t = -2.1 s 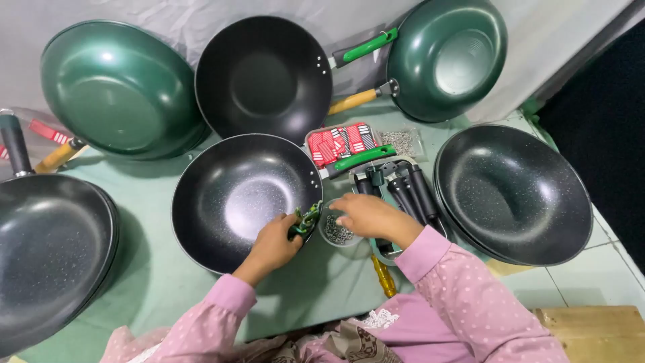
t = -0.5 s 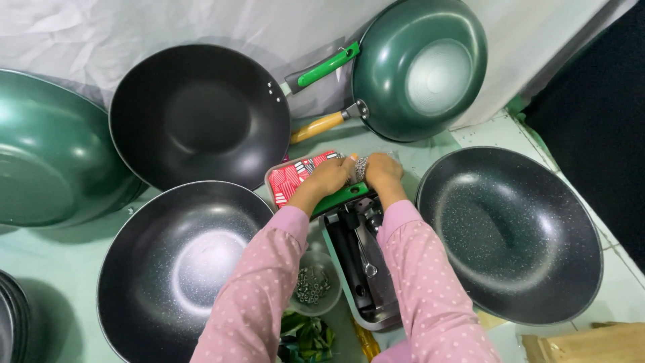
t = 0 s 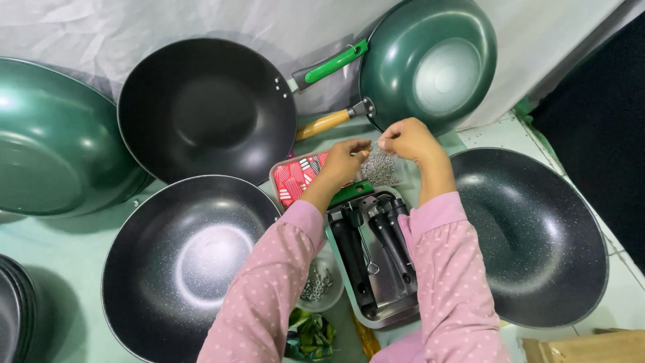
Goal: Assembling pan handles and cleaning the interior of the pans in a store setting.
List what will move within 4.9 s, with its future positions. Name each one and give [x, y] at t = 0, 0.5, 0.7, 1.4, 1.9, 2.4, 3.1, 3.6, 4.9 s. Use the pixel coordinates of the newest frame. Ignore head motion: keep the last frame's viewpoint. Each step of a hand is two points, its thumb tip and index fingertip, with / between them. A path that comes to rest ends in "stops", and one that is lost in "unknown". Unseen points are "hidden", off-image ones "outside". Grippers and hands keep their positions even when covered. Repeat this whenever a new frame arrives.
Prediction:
small silver ball chain: [375, 147] [374, 148] [374, 144] hidden hidden [326, 139] [306, 163] [257, 232] [242, 334]
red patterned hang tag with white back: hidden hidden hidden hidden hidden [318, 157] [294, 185] [260, 255] [254, 350]
left hand: [367, 152]/[371, 142] [366, 153]/[370, 147] [366, 150]/[369, 143] [316, 153]/[320, 152] [308, 174]/[310, 162] [316, 146]/[315, 144] [289, 157]/[297, 149] [263, 245]/[273, 228] [257, 336]/[258, 323]
right hand: [383, 145]/[380, 147] [381, 146]/[380, 147] [384, 144]/[380, 141] [328, 162]/[326, 160] [321, 166]/[319, 167] [334, 135]/[332, 132] [306, 148]/[304, 147] [255, 225]/[251, 223] [241, 312]/[233, 307]

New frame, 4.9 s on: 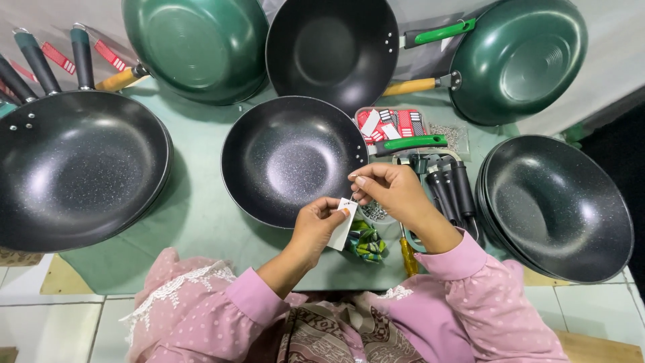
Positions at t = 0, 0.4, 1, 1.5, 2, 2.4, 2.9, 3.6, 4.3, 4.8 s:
small silver ball chain: [354, 196] [354, 194] [355, 190] [351, 192] [351, 192] [351, 196] [342, 190] stops
red patterned hang tag with white back: [343, 224] [342, 223] [342, 222] [342, 222] [341, 223] [341, 222] [339, 216] [333, 217] [339, 202] [338, 197]
left hand: [349, 213]/[349, 207] [349, 213]/[348, 207] [349, 210]/[348, 205] [350, 211]/[350, 205] [349, 211]/[349, 206] [348, 211]/[346, 202] [346, 204]/[343, 191] [336, 193]/[332, 187] [332, 188]/[332, 179] [333, 192]/[338, 184]
right hand: [360, 179]/[351, 176] [362, 180]/[353, 177] [361, 181]/[352, 177] [358, 181]/[350, 177] [358, 182]/[350, 179] [354, 185]/[348, 182] [349, 189]/[344, 186] [344, 191]/[341, 185] stops

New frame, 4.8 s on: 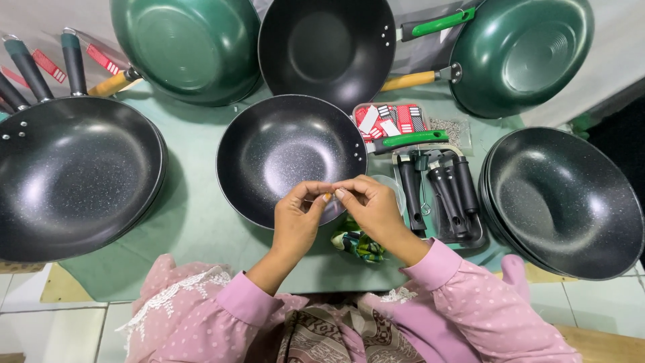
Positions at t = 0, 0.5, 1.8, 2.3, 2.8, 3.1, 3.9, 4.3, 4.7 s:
small silver ball chain: [334, 193] [333, 188] [331, 194] [332, 193] [332, 193] [331, 194] [332, 194] [332, 189] [361, 167]
red patterned hang tag with white back: [332, 200] [331, 195] [327, 207] [330, 209] [328, 208] [333, 211] [326, 207] [327, 197] [350, 172]
left hand: [327, 195]/[331, 186] [321, 189]/[325, 185] [328, 194]/[331, 192] [328, 193]/[327, 187] [329, 192]/[328, 188] [335, 196]/[330, 187] [325, 196]/[330, 194] [322, 195]/[330, 183] [339, 181]/[345, 171]
right hand: [338, 190]/[335, 185] [349, 183]/[338, 177] [337, 194]/[333, 192] [336, 191]/[331, 191] [337, 189]/[333, 186] [336, 191]/[334, 192] [336, 192]/[334, 193] [340, 186]/[339, 181] [368, 163]/[368, 157]

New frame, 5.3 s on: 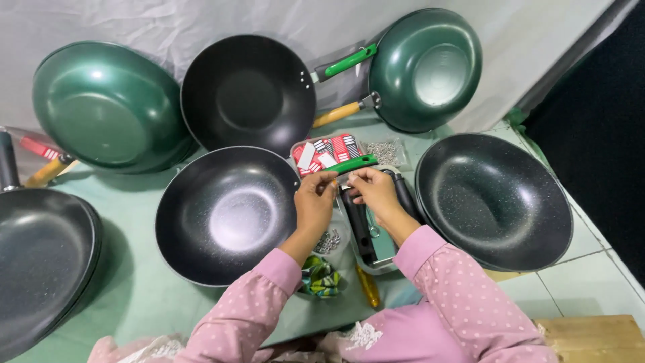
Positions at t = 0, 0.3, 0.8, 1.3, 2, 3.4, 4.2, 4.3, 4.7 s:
small silver ball chain: [343, 182] [360, 176] [366, 168] [364, 167] [366, 169] stops
red patterned hang tag with white back: [340, 182] [357, 185] [364, 182] [362, 185] [363, 182] [364, 185] [366, 181] stops
left hand: [333, 185]/[336, 176] [353, 171]/[355, 168] [362, 161]/[361, 160] [359, 163]/[360, 162] [365, 165]/[366, 161] [365, 167]/[365, 167] [362, 164]/[365, 164] [364, 166]/[366, 166] [368, 175]/[368, 168]
right hand: [351, 176]/[349, 177] [368, 176]/[367, 177] [365, 174]/[363, 174] [363, 170]/[363, 170] [361, 172]/[363, 166] [365, 174]/[371, 171] [373, 174]/[372, 167] [373, 173]/[371, 164] [378, 174]/[373, 167]

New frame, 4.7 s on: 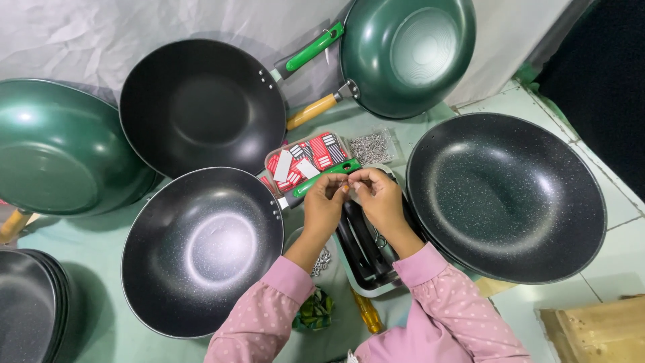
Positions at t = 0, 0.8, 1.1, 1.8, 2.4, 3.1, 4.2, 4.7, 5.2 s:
small silver ball chain: [347, 182] [353, 183] [355, 183] [346, 180] [348, 176] [350, 168] [350, 174] [353, 177] [355, 176]
red patterned hang tag with white back: [350, 193] [352, 188] [356, 188] [352, 179] [355, 167] [344, 155] [342, 162] [338, 159] [341, 154]
left hand: [347, 186]/[347, 178] [358, 194]/[352, 175] [361, 195]/[355, 184] [346, 179]/[342, 181] [343, 175]/[343, 176] [347, 185]/[348, 182] [357, 174]/[353, 172] [357, 180]/[353, 177] [353, 181]/[351, 179]
right hand: [358, 185]/[351, 178] [360, 179]/[353, 172] [360, 180]/[354, 171] [344, 192]/[348, 189] [349, 184]/[346, 181] [355, 155]/[354, 151] [355, 167]/[347, 168] [358, 171]/[348, 174] [367, 174]/[360, 171]

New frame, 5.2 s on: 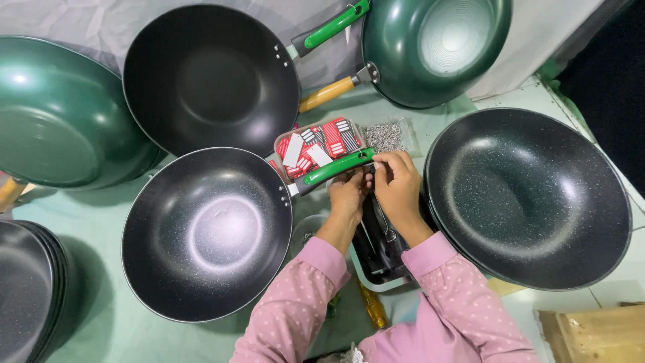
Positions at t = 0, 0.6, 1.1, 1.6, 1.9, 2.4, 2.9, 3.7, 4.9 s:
red patterned hang tag with white back: [354, 140] [356, 135] [357, 146] [357, 143] [352, 145] [354, 148] [350, 155] [354, 158] [355, 169]
right hand: [381, 162]/[375, 159] [354, 143]/[353, 147] [358, 150]/[353, 152] [362, 165]/[353, 161] [365, 163]/[354, 163] [368, 163]/[361, 165] [369, 168]/[369, 171] stops

